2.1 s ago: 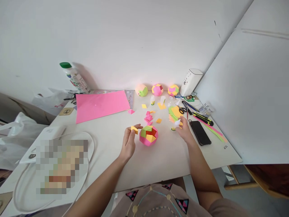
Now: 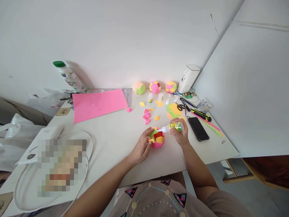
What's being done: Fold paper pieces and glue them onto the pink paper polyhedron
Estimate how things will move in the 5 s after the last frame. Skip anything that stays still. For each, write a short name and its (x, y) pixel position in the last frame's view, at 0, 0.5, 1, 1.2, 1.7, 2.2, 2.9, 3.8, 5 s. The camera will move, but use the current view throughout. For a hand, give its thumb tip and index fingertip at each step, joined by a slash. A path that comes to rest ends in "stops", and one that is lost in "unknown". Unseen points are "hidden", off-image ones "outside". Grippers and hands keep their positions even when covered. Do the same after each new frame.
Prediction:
folded yellow paper piece: (152, 140) (152, 141) (152, 141) (152, 141) (152, 141) (155, 142) (157, 144) stops
left hand: (150, 142)/(154, 142) (151, 142)/(154, 142) (151, 142)/(154, 142) (151, 142)/(154, 142) (151, 143)/(155, 142) (153, 145)/(158, 144) (153, 145)/(161, 141) stops
right hand: (170, 128)/(173, 124) (168, 129)/(172, 125) (166, 132)/(171, 127) (165, 134)/(170, 128) (165, 135)/(170, 128) stops

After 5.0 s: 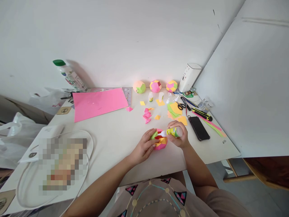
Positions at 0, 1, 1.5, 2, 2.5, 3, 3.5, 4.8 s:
small glue bottle with yellow-green label: (172, 131) (176, 126) (153, 117) (151, 118) (151, 120) (152, 119) (151, 121) (168, 118)
folded yellow paper piece: (157, 144) (144, 134) (139, 130) (139, 131) (139, 133) (140, 132) (139, 132) (141, 130)
left hand: (154, 145)/(161, 141) (143, 132)/(145, 135) (139, 128)/(140, 131) (139, 128)/(141, 131) (139, 129)/(140, 133) (139, 129)/(140, 135) (139, 128)/(140, 132) (141, 133)/(142, 136)
right hand: (167, 136)/(171, 129) (180, 123)/(177, 123) (151, 119)/(154, 114) (147, 123)/(152, 116) (146, 127)/(151, 118) (146, 126)/(152, 117) (146, 127)/(151, 120) (164, 121)/(170, 117)

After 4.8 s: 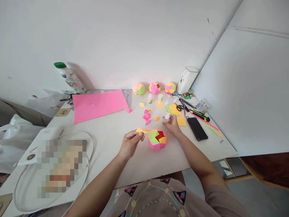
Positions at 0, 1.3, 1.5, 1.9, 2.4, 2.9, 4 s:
pink, green and yellow open paper polyhedron: (157, 139) (157, 139) (157, 139) (157, 138) (148, 132) (148, 136) (147, 136)
folded yellow paper piece: (142, 131) (151, 142) (152, 140) (162, 124) (159, 127) (160, 128) (158, 131)
left hand: (142, 134)/(142, 137) (150, 145)/(153, 150) (150, 143)/(154, 147) (159, 152)/(147, 129) (142, 132)/(147, 125) (140, 134)/(147, 125) (143, 134)/(145, 125)
right hand: (163, 122)/(169, 118) (153, 146)/(155, 144) (154, 142)/(155, 143) (163, 123)/(163, 126) (162, 126)/(159, 126) (163, 129)/(160, 128) (161, 130)/(161, 131)

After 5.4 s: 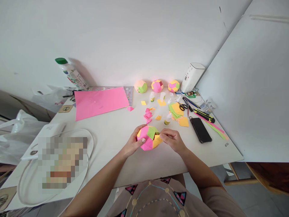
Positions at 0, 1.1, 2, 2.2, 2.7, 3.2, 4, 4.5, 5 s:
pink, green and yellow open paper polyhedron: (149, 137) (153, 140) (154, 144) stops
left hand: (146, 138)/(147, 125) (151, 148)/(150, 126) (157, 157)/(158, 134) stops
right hand: (160, 135)/(161, 140) (159, 136)/(161, 141) (158, 138)/(162, 143) (159, 138)/(163, 143) (159, 138)/(162, 143) (159, 138)/(162, 143) (158, 138)/(159, 143) (158, 140)/(158, 144) (157, 140)/(158, 146)

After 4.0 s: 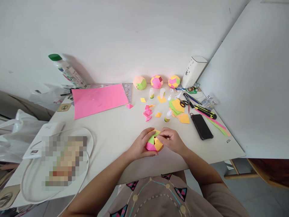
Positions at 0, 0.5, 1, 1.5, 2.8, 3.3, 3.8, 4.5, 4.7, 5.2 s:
right hand: (158, 136)/(159, 141) (158, 138)/(158, 142) (157, 138)/(159, 144) (157, 139)/(159, 145) (159, 135)/(158, 137) (161, 133)/(161, 134) (159, 135)/(162, 138) (159, 138)/(161, 138) (159, 139)/(161, 138) (159, 140)/(161, 141)

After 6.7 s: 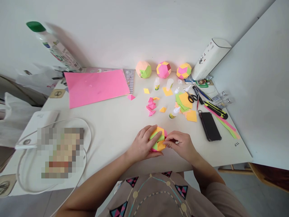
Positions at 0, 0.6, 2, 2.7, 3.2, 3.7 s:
right hand: (164, 141)/(166, 144) (163, 141)/(165, 144) (163, 142)/(166, 145) (163, 142)/(167, 143) (165, 141)/(167, 140) (164, 140)/(167, 138)

